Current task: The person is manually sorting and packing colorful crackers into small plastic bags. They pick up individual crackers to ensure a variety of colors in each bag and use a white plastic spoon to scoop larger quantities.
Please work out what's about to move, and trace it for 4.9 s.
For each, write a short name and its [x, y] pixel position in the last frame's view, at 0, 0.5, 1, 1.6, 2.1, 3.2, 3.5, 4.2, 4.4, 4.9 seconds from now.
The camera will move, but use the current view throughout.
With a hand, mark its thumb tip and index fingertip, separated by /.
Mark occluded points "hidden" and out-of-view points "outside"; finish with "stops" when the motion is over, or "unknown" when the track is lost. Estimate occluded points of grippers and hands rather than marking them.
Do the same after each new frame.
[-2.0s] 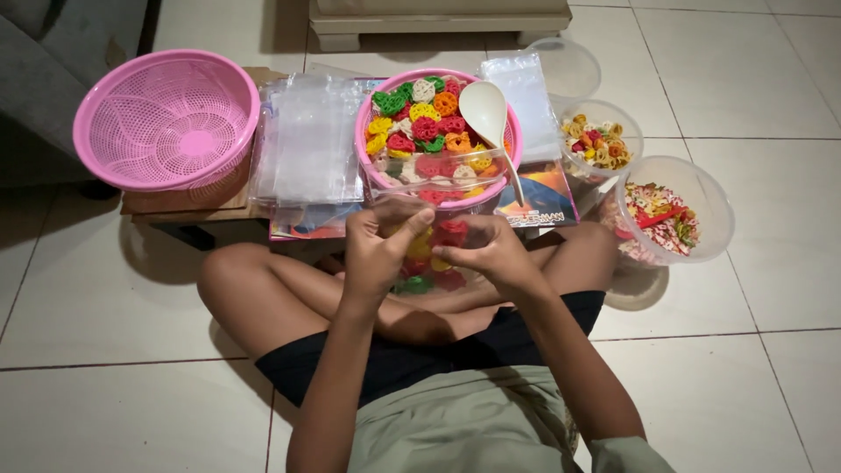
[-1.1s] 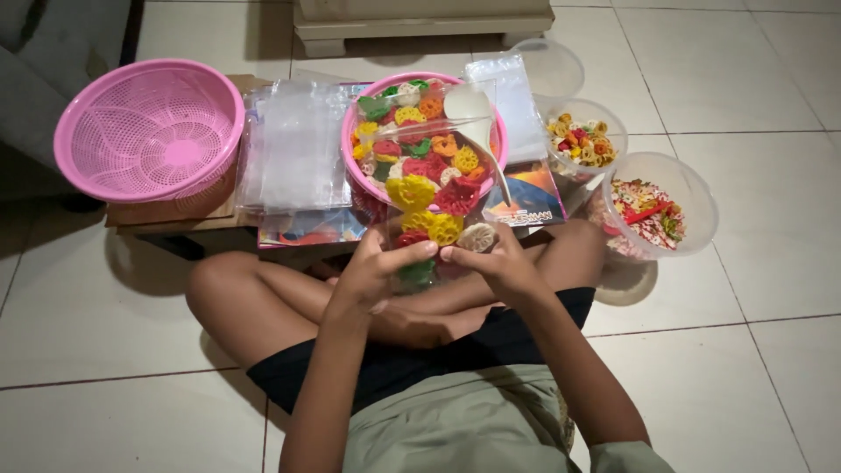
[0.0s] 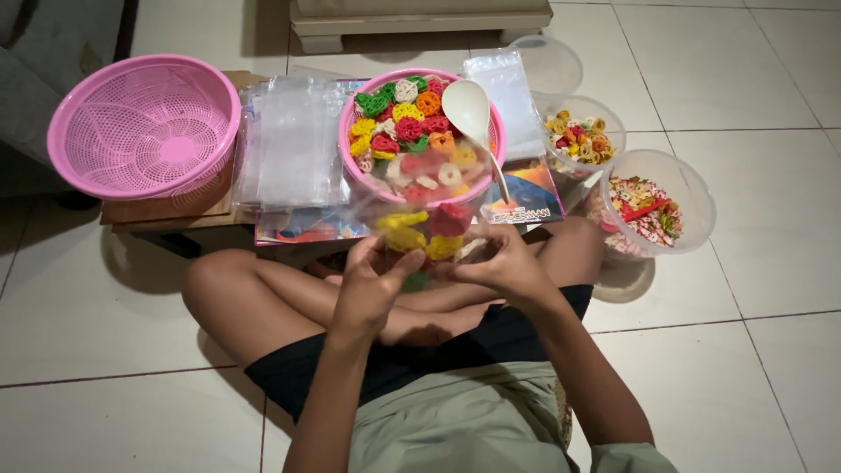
left hand: [428, 256]/[417, 240] [419, 245]/[400, 222] [416, 250]/[429, 243] [433, 250]/[430, 245] [415, 225]/[421, 225] [421, 227]/[408, 207] [441, 238]/[422, 208] [434, 237]/[419, 217] [436, 233]/[417, 216] [444, 237]/[420, 209]
right hand: [442, 275]/[450, 252] [440, 264]/[449, 256] [452, 256]/[465, 256] [454, 254]/[462, 253] [442, 266]/[455, 264] [452, 243]/[454, 240] [447, 242]/[450, 243] [443, 251]/[437, 223] [435, 271]/[434, 237] [434, 278]/[431, 249]

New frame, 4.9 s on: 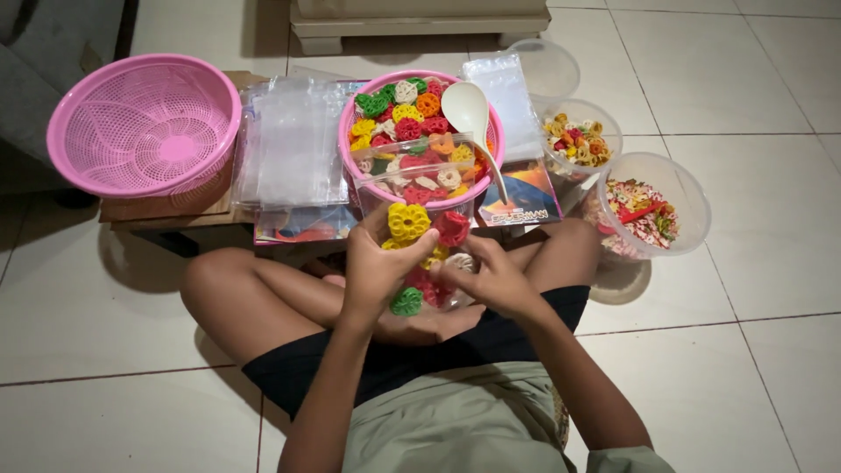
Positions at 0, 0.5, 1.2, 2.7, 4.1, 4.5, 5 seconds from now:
clear plastic bag of crackers: [423, 229] [420, 225] [422, 217] [415, 212] [423, 200] [431, 196] [436, 188]
left hand: [444, 235]/[421, 208] [384, 202]/[405, 205] [434, 229]/[423, 202] [395, 202]/[382, 203] [458, 245]/[364, 175] [452, 264]/[374, 172] [409, 241]/[379, 193]
right hand: [434, 276]/[431, 248] [445, 225]/[435, 236] [461, 215]/[460, 236] [438, 256]/[436, 212] [463, 246]/[459, 201] [481, 244]/[474, 199] [471, 242]/[484, 186]

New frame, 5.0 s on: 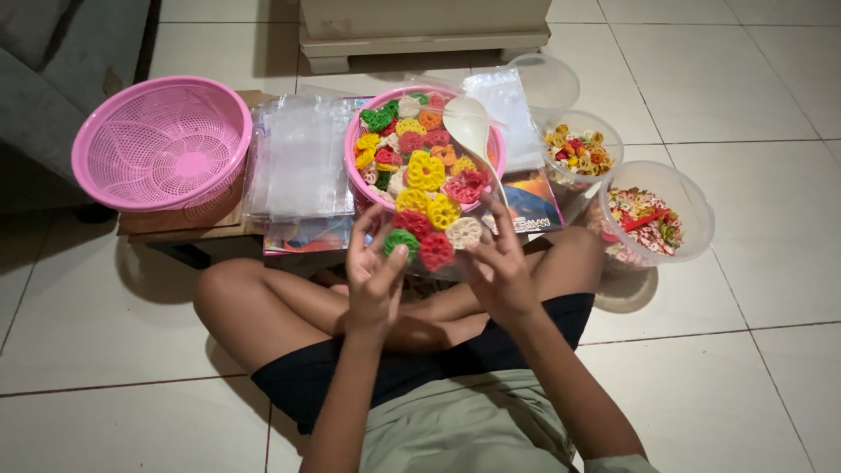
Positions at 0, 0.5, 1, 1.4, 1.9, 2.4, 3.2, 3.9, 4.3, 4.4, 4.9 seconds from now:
clear plastic bag of crackers: [432, 197] [420, 217] [434, 224] [417, 224] [378, 227] [369, 224] [359, 224] [362, 225] [358, 225] [354, 227] [366, 228]
white plastic spoon: [472, 133] [472, 133] [472, 133] [472, 133] [471, 128] [484, 149] [437, 146] [424, 132] [425, 132] [436, 136] [464, 162]
left hand: [407, 249]/[378, 203] [371, 237]/[342, 211] [488, 262]/[432, 156] [457, 249]/[413, 166] [414, 247]/[374, 172] [401, 243]/[371, 172] [388, 238]/[355, 175] [393, 239]/[356, 178] [387, 239]/[350, 180] [383, 239]/[346, 180] [395, 242]/[359, 183]
right hand: [466, 248]/[479, 194] [457, 228]/[464, 199] [442, 248]/[455, 213] [423, 291]/[434, 230] [489, 179]/[495, 165] [530, 168]/[532, 157] [481, 165]/[475, 157] [464, 158]/[460, 142] [466, 160]/[464, 145] [474, 157]/[472, 144] [508, 175]/[512, 170]

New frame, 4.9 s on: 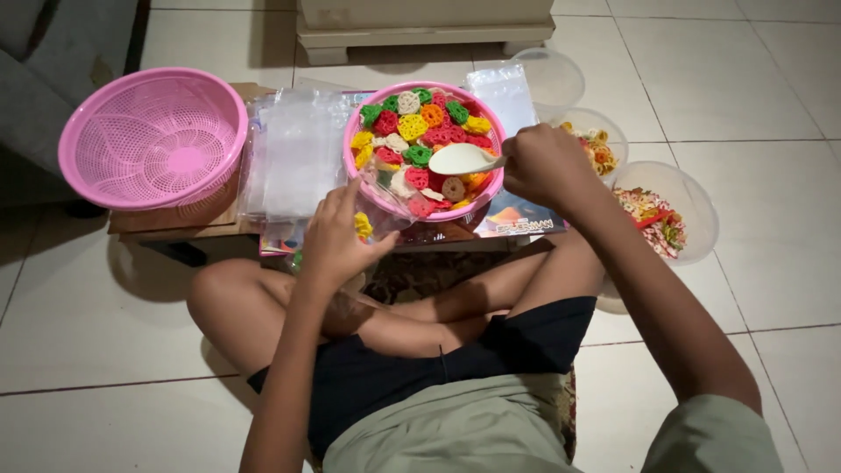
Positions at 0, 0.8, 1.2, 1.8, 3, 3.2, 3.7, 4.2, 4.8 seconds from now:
clear plastic bag of crackers: [365, 226] [362, 226] [361, 229] [361, 230] [366, 226] [370, 216] [382, 178] [395, 188] [408, 187]
white plastic spoon: [468, 160] [449, 157] [451, 161] [458, 146] [474, 133] [474, 133] [481, 121] [450, 165] [473, 133]
red cracker: hidden hidden hidden hidden [456, 119] [460, 122] [464, 115] [425, 173] [420, 188]
left hand: [395, 241]/[359, 180] [392, 240]/[354, 182] [391, 241]/[353, 185] [389, 242]/[352, 184] [396, 238]/[360, 179] [401, 231]/[369, 166] [409, 196]/[382, 129] [428, 213]/[415, 135] [436, 207]/[419, 123]
right hand: [512, 174]/[516, 168] [486, 189]/[492, 173] [489, 175]/[501, 173] [491, 168]/[499, 156] [508, 164]/[511, 152] [511, 164]/[511, 158] [536, 144]/[528, 137] [513, 158]/[512, 165] [549, 108]/[537, 118]

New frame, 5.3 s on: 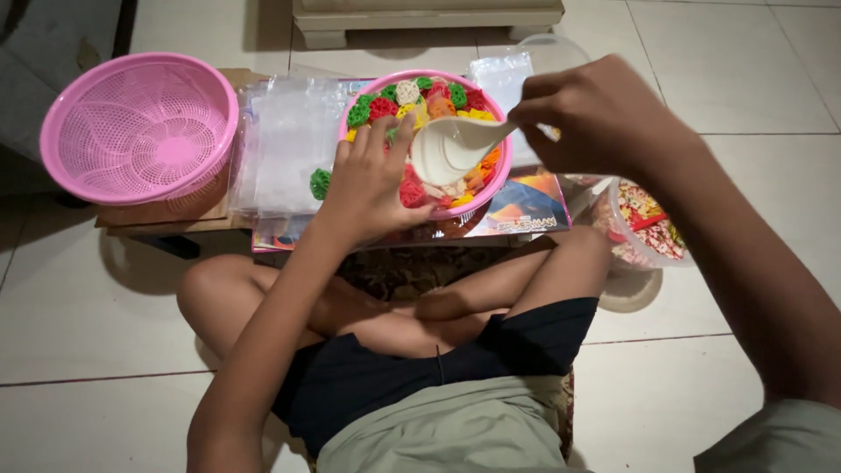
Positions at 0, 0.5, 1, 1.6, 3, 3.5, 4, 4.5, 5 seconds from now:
clear plastic bag of crackers: [401, 188] [350, 191] [333, 209] [331, 219] [343, 196] [355, 194] [382, 190] [404, 205] [404, 209]
white plastic spoon: [459, 145] [507, 152] [395, 81] [422, 100] [460, 141] [454, 142] [473, 145] [449, 185] [456, 177]
red cracker: [413, 193] [355, 203] [338, 218] [338, 229] [348, 205] [359, 208] [382, 204] [409, 225] [409, 222]
yellow cracker: hidden hidden hidden hidden [420, 123] [438, 136] [455, 140] [422, 192] [414, 198]
left hand: [435, 201]/[409, 114] [377, 209]/[342, 125] [361, 222]/[314, 145] [360, 226]/[312, 157] [375, 207]/[330, 135] [384, 214]/[346, 136] [403, 214]/[378, 139] [431, 238]/[411, 156] [430, 234]/[407, 147]
right hand: [535, 120]/[522, 126] [585, 140]/[576, 144] [442, 85]/[430, 73] [467, 102]/[451, 86] [509, 163]/[510, 161] [495, 163]/[497, 167] [535, 164]/[536, 172] [506, 190]/[512, 191] [518, 179]/[516, 179]

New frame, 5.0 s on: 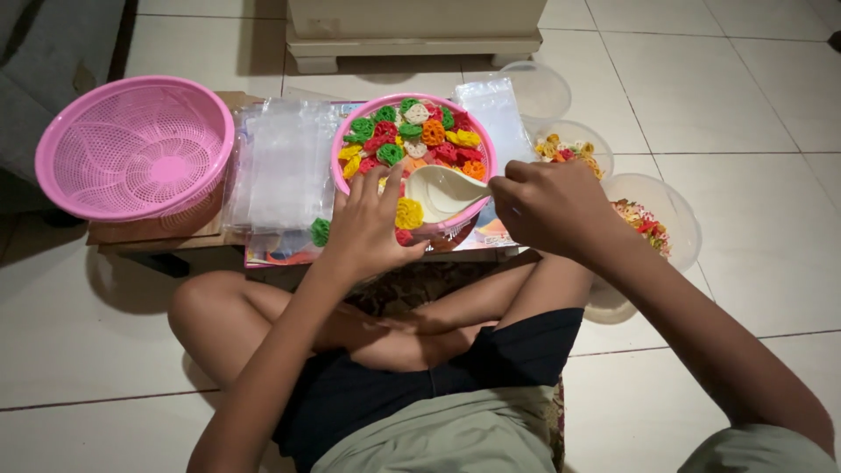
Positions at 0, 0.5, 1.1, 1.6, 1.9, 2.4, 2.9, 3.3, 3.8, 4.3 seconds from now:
clear plastic bag of crackers: [398, 223] [374, 210] [374, 214] [396, 225] [402, 249] [397, 253] [392, 238] [393, 233] [408, 227] [408, 226]
white plastic spoon: [449, 193] [466, 152] [435, 158] stops
red cracker: [403, 236] [376, 230] [385, 230] [417, 216] [415, 224] [414, 233] [403, 219] [399, 220] [430, 214] [411, 236]
yellow cracker: [409, 213] [382, 206] [382, 206] [402, 196] [390, 210] [377, 219] [367, 217] [365, 210] [420, 189] [402, 214]
left hand: [423, 248]/[402, 165] [400, 233]/[359, 159] [406, 229]/[354, 164] [434, 223]/[353, 165] [399, 246]/[393, 234] [394, 226]/[392, 221] [403, 235]/[386, 214] [405, 248]/[393, 232] [342, 264]/[350, 226] [461, 266]/[389, 163]
right hand: [507, 195]/[506, 196] [515, 184]/[513, 184] [465, 192]/[481, 167] [412, 272]/[413, 242] [434, 268]/[425, 243] [411, 285]/[413, 271] [418, 265]/[415, 253] [417, 271]/[421, 268] [420, 254]/[433, 230] [390, 299]/[405, 254]

